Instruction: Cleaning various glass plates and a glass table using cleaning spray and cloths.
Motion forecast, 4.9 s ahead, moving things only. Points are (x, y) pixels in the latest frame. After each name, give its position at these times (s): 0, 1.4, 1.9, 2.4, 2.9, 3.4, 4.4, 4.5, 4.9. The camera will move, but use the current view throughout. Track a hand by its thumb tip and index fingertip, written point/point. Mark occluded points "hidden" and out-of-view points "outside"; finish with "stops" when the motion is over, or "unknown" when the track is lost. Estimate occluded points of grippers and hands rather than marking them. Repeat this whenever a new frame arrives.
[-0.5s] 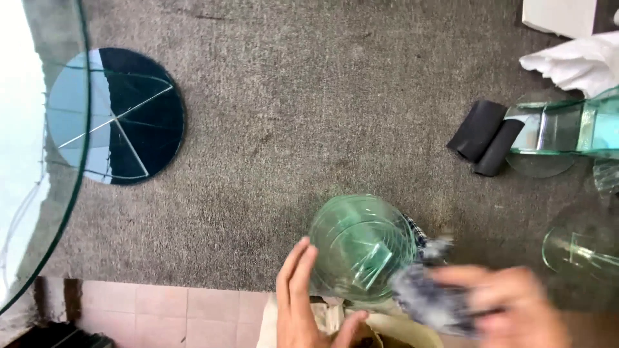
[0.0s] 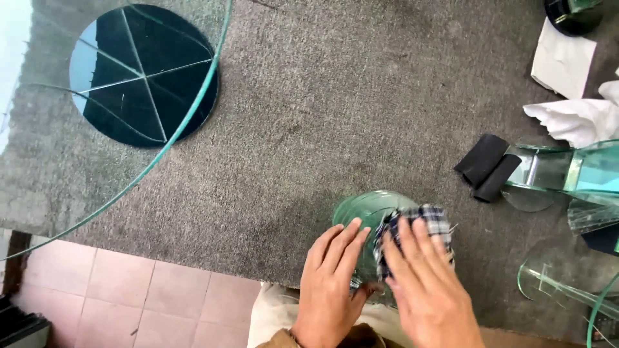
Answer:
ribbed green glass vase: (372, 235) (398, 244) (410, 249) (408, 245) (407, 247) (400, 245) (395, 244) (397, 241) (423, 234)
dark plaid cloth: (416, 237) (424, 287) (460, 265) (468, 268) (457, 260) (468, 240) (449, 252) (441, 240) (446, 246)
left hand: (372, 285)/(365, 231) (369, 279)/(366, 229) (366, 262)/(340, 214) (428, 290)/(399, 219) (430, 290)/(400, 219) (419, 291)/(402, 217) (407, 282)/(420, 218) (410, 279)/(419, 217) (450, 266)/(431, 215)
right hand: (392, 280)/(390, 242) (437, 334)/(412, 289) (484, 262)/(473, 255) (479, 254)/(453, 242) (454, 243)/(443, 255) (473, 230)/(459, 230) (438, 241)/(431, 225) (426, 219)/(431, 222) (422, 242)/(435, 252)

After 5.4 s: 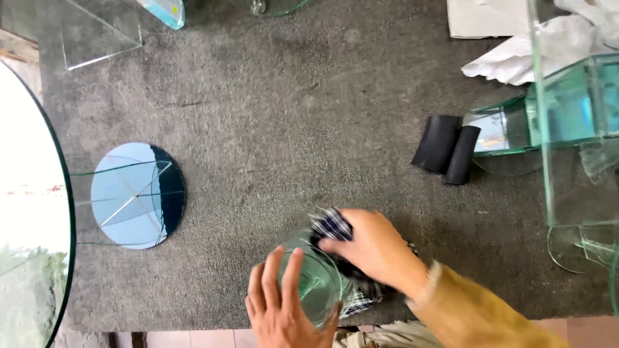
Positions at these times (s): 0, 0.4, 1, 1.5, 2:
ribbed green glass vase: (312, 277) (280, 262) (275, 261) (266, 253) (273, 251)
dark plaid cloth: (350, 259) (369, 273) stops
left hand: (342, 299)/(294, 251) (279, 284)/(227, 241) (264, 283)/(217, 241) (226, 259)/(197, 232) (249, 256)/(214, 227)
right hand: (318, 247)/(332, 241) (353, 284)/(368, 293) (374, 265)/(394, 282) (384, 262)/(398, 274) (379, 258)/(393, 265)

